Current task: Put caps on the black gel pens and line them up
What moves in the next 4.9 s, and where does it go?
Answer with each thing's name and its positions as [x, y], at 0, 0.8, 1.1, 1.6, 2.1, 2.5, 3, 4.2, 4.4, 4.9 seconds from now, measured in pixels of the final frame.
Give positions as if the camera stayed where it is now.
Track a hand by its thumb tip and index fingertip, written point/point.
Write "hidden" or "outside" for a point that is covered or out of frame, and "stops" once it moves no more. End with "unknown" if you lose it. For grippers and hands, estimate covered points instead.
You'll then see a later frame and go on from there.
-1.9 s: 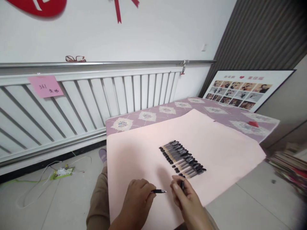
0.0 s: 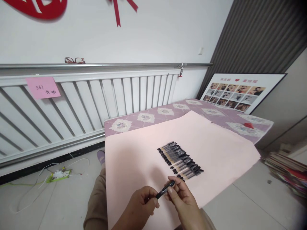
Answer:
black gel pen: [156, 197] [158, 193] [161, 195] [166, 196] [166, 191] [166, 192] [167, 193] [167, 189] [167, 190] [170, 198]
black pen cap: [168, 186] [169, 187] [173, 190] [180, 188] [181, 186] [181, 187] [182, 189] [185, 186] [183, 185] [179, 190]
left hand: [155, 202]/[158, 202] [156, 197]/[161, 185] [159, 199]/[163, 182] [158, 198]/[159, 206] [155, 197]/[155, 202] [156, 194]/[158, 192] [155, 196]/[156, 202] [153, 191]/[154, 198] [152, 198]/[153, 200] unknown
right hand: [169, 184]/[169, 177] [169, 188]/[168, 182] [169, 192]/[167, 188] [175, 190]/[173, 187] [174, 189]/[172, 183] [177, 188]/[173, 182] [175, 189]/[171, 186] [179, 187]/[178, 181] [178, 190]/[175, 183] [175, 194]/[169, 190]

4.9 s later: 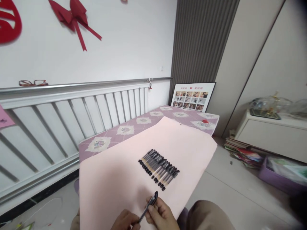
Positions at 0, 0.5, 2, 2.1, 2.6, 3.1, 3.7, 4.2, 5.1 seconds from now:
black gel pen: [146, 211] [151, 192] hidden hidden hidden hidden hidden hidden hidden
black pen cap: [153, 199] [157, 183] hidden hidden hidden hidden hidden hidden hidden
right hand: [149, 205]/[146, 202] [175, 161]/[173, 160] [175, 158]/[172, 157] [174, 159]/[170, 157] [170, 161]/[166, 159] [167, 159]/[163, 158] [169, 159]/[167, 159] stops

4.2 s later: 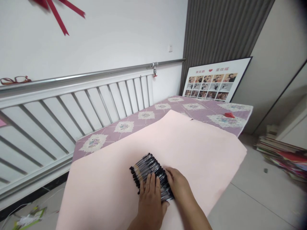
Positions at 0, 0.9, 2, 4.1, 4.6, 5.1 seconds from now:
left hand: [162, 199]/[159, 177] [148, 215]/[139, 190] [160, 203]/[161, 199] unknown
right hand: [167, 171]/[163, 168] [168, 171]/[165, 170] [176, 176]/[174, 174] [169, 170]/[167, 167] [171, 172]/[174, 164] [148, 187]/[146, 164]

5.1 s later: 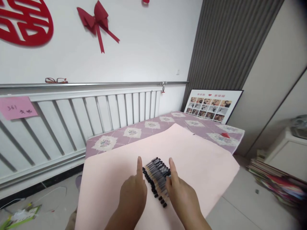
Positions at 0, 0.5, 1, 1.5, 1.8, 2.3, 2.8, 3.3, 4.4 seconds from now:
black gel pen: hidden hidden hidden hidden hidden [161, 182] [149, 189] [148, 195] [148, 197]
black pen cap: hidden hidden hidden hidden hidden [169, 177] [155, 184] [156, 194] [155, 198]
left hand: [141, 182]/[137, 159] [138, 180]/[133, 157] [140, 205]/[146, 194] [165, 186]/[164, 185] [165, 184]/[164, 184] [158, 184]/[158, 185] [146, 194]/[150, 189] [145, 195]/[151, 194] [147, 196]/[150, 198]
right hand: [170, 179]/[171, 161] [171, 171]/[177, 152] [192, 194]/[191, 186] [188, 192]/[185, 185] [186, 190]/[183, 184] [182, 187]/[179, 183] [178, 186]/[176, 182] [155, 196]/[153, 185] [154, 198]/[151, 196]

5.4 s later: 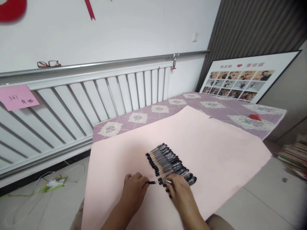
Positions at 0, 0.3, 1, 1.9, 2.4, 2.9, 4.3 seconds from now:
black gel pen: [145, 183] [147, 183] [154, 187] [153, 187] [153, 187] [153, 186] [127, 189]
black pen cap: [169, 182] [173, 184] [173, 191] [174, 192] [173, 193] [176, 192] [146, 186]
left hand: [146, 182]/[150, 184] [147, 184]/[152, 184] [154, 187]/[158, 187] [153, 186]/[156, 188] [153, 186]/[156, 188] [153, 186]/[156, 188] [134, 186]/[138, 183]
right hand: [167, 182]/[166, 180] [169, 181]/[169, 182] [164, 185]/[165, 193] [164, 186]/[164, 189] [164, 187]/[162, 188] [166, 186]/[165, 189] [138, 181]/[140, 188]

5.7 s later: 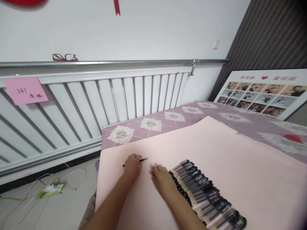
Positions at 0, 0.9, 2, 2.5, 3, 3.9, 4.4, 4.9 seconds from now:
black gel pen: [135, 162] [133, 163] [134, 184] [137, 185] stops
black pen cap: [153, 172] [139, 158] [142, 178] stops
black gel pen: hidden hidden hidden [182, 172] [182, 173] outside outside outside
black pen cap: hidden hidden hidden [192, 166] [193, 167] outside outside outside
left hand: [140, 162]/[142, 158] [136, 178]/[139, 179] [133, 185]/[136, 178] [155, 216]/[157, 216] unknown
right hand: [154, 176]/[151, 169] [139, 158]/[137, 156] [149, 177]/[143, 170] [196, 169]/[190, 162] [196, 170]/[192, 166] outside outside outside

